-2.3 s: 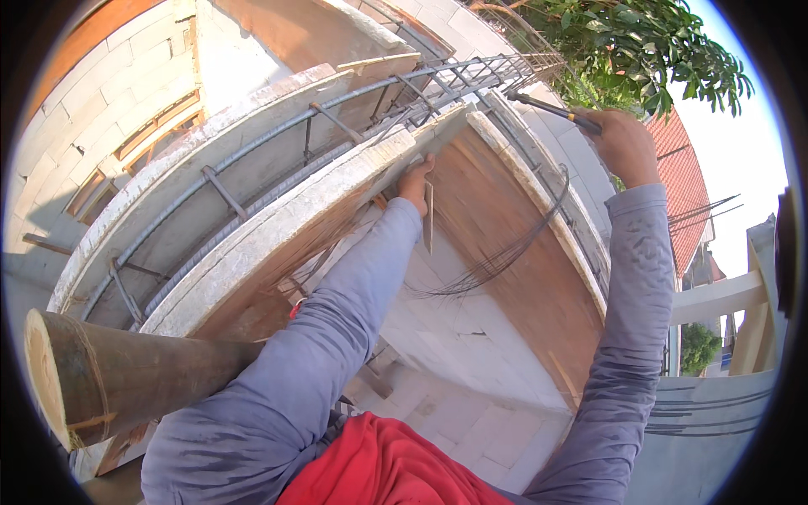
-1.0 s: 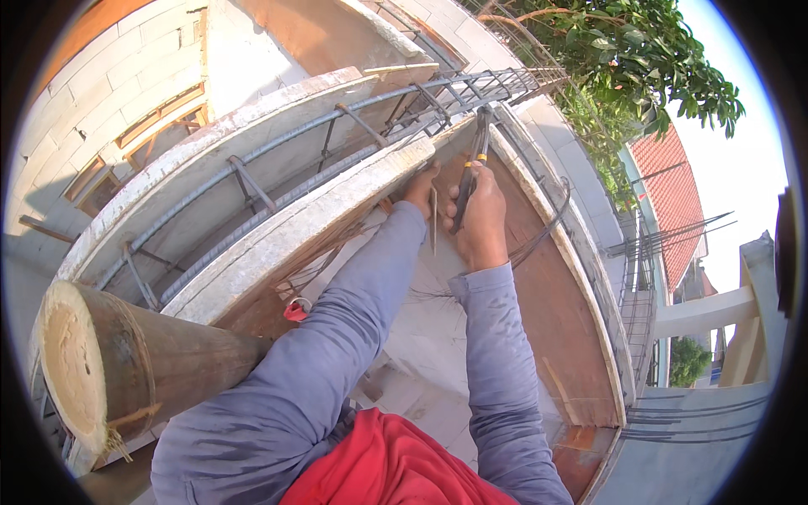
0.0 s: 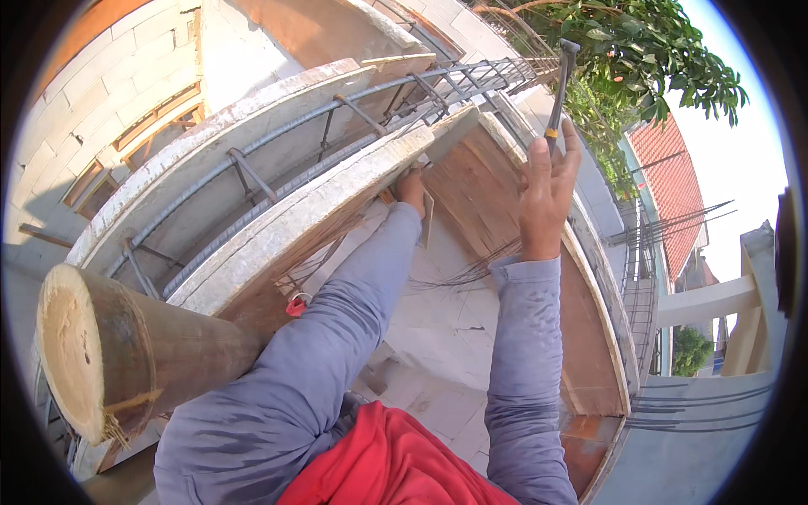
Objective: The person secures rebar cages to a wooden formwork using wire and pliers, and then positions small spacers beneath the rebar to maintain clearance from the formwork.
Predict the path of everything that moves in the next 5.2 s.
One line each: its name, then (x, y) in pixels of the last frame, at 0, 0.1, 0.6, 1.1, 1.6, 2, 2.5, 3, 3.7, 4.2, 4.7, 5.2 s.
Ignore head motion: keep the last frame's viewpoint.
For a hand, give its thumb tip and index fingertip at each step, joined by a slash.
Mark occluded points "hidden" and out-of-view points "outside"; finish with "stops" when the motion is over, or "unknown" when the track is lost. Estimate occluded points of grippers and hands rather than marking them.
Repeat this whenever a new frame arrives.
black pliers with yellow bands: (557, 114) (598, 144) (603, 241) (598, 243) stops
small pale rectangular board piece: (427, 217) (412, 227) (402, 222) (413, 241) (447, 232) (540, 183) (431, 206) (396, 208) (396, 209) (403, 220) (407, 225) (411, 228)
left hand: (420, 164)/(421, 163) (409, 171)/(410, 169) (421, 184)/(417, 175) (417, 181)/(419, 180) (421, 166)/(444, 166) (438, 181)/(441, 177) (417, 188)/(414, 175) (387, 222)/(388, 218) (387, 221)/(376, 209) (394, 212)/(389, 198) (405, 202)/(407, 186) (397, 202)/(402, 182)
right hand: (541, 145)/(558, 130) (580, 170)/(599, 160) (597, 250)/(608, 253) (592, 243)/(604, 252) (510, 275)/(535, 237) (558, 205)/(564, 197) (448, 211)/(457, 201) (414, 209)/(420, 205) (397, 215)/(399, 213) (401, 234)/(405, 231) (408, 235)/(410, 236) (403, 240)/(406, 243)

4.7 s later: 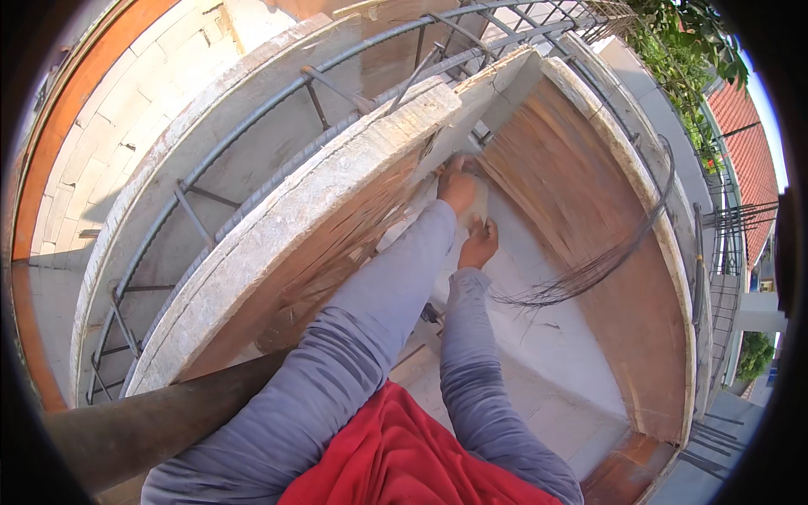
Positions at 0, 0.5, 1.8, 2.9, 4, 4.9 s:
black pliers with yellow bands: (699, 259) (699, 259) (699, 259) (699, 259) (599, 19) (651, 140)
small pale rectangular board piece: (476, 205) (479, 209) (527, 194) (709, 260) hidden (708, 332)
left hand: (471, 178)/(472, 158) (461, 179)/(465, 153) (484, 158)/(484, 146) (509, 123)/(466, 121) (515, 142)/(490, 130) (503, 130)/(501, 123)
right hand: (478, 216)/(481, 216) (472, 223)/(475, 226) (509, 193)/(523, 189) (704, 277)/(713, 281) (640, 9)/outside (618, 115)/(607, 97)

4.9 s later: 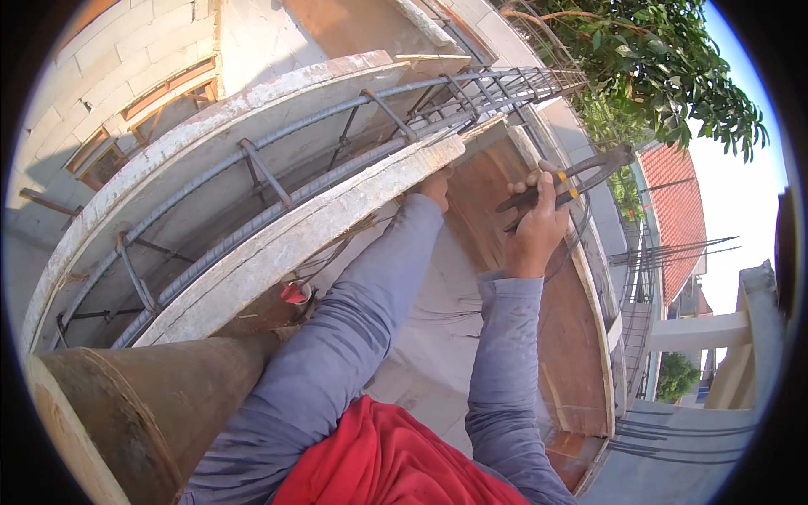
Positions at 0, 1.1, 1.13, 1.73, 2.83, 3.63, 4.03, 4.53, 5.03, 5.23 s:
black pliers with yellow bands: (568, 183) (569, 93) (564, 92) (616, 113) (528, 127) (529, 127) (528, 127) (530, 128) (530, 129) (524, 126)
left hand: (446, 164)/(443, 157) (458, 183)/(435, 168) (457, 183)/(434, 168) (433, 152)/(433, 142) (439, 166)/(436, 168) (437, 165)/(436, 170) (434, 161)/(426, 162) (437, 159)/(434, 155) (432, 158)/(428, 156) (433, 156)/(426, 155)
right hand: (549, 166)/(543, 153) (565, 71)/(557, 82) (566, 69)/(557, 80) (622, 86)/(610, 91) (528, 145)/(524, 140) (526, 141)/(523, 141) (524, 139)/(522, 137) (527, 140)/(523, 134) (523, 141)/(521, 139) (519, 138)/(519, 136)

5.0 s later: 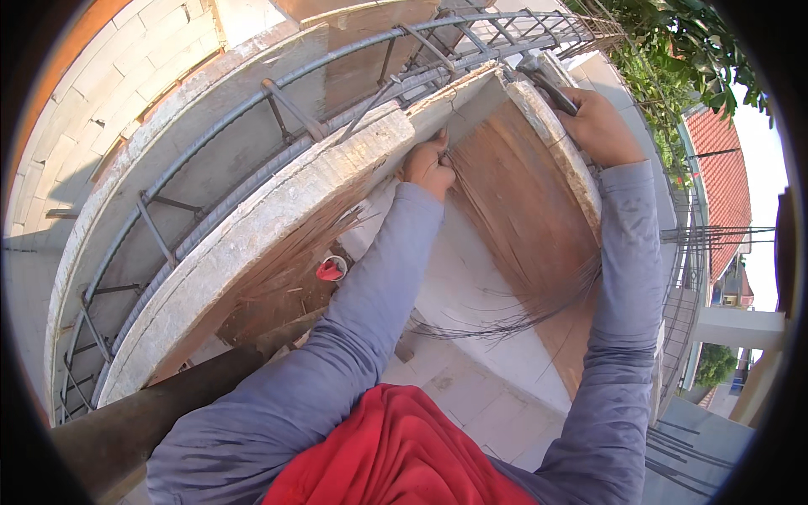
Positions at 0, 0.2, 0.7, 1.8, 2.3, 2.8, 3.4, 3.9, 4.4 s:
black pliers with yellow bands: (555, 93) (546, 89) (556, 77) (631, 81) (604, 68) (598, 80) (591, 70) (556, 84) (537, 59)
left hand: (442, 134)/(438, 132) (442, 132)/(437, 131) (449, 132)/(441, 130) (473, 142)/(463, 139) (459, 130)/(445, 126) (469, 138)/(449, 134) (453, 131)/(435, 131) (458, 134)/(439, 131) (440, 130)/(424, 131)
right hand: (547, 110)/(547, 107) (541, 106)/(543, 103) (551, 103)/(553, 82) (657, 37)/(629, 32) (604, 8)/(608, 39) (599, 33)/(606, 57) (579, 21)/(595, 44) (555, 44)/(568, 61) (541, 17)/(561, 39)

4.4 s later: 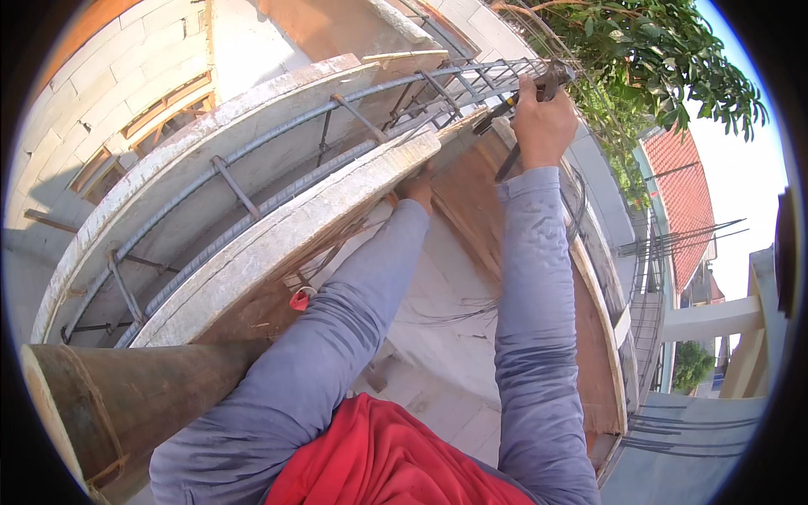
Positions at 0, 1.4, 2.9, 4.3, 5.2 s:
black pliers with yellow bands: (520, 107) (517, 111) (514, 126) (520, 125) (612, 293)
left hand: (431, 163)/(416, 164) (434, 178)/(430, 171) (437, 178)/(428, 181) (430, 189)/(425, 175) (482, 189)/(464, 147)
right hand: (526, 78)/(537, 93) (535, 82)/(545, 96) (523, 96)/(537, 109) (518, 96)/(532, 110) (593, 255)/(592, 256)

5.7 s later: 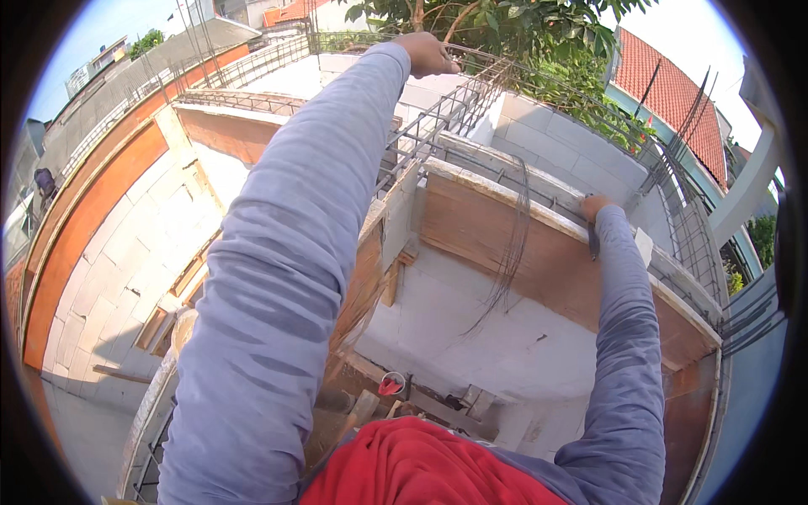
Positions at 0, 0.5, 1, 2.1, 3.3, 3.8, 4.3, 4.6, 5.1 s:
small pale rectangular board piece: (643, 245) (644, 245) (665, 156) (434, 133) (441, 149) (439, 148) (416, 103) (408, 117) (443, 131)
left hand: (457, 76)/(442, 67) (408, 181)/(411, 163) (410, 175)/(413, 164) (413, 180)/(413, 173) (422, 171)/(428, 161) (419, 168)/(426, 151) (412, 127)/(412, 122) (400, 113)/(403, 114) (421, 147)/(417, 148)
right hand: (580, 198)/(586, 202) (633, 250)/(658, 248) (666, 180)/(681, 166) (438, 118)/(435, 103) (450, 159)/(460, 149) (452, 151)/(454, 143) (441, 107)/(441, 103) (429, 110)/(435, 97) (447, 129)/(453, 119)

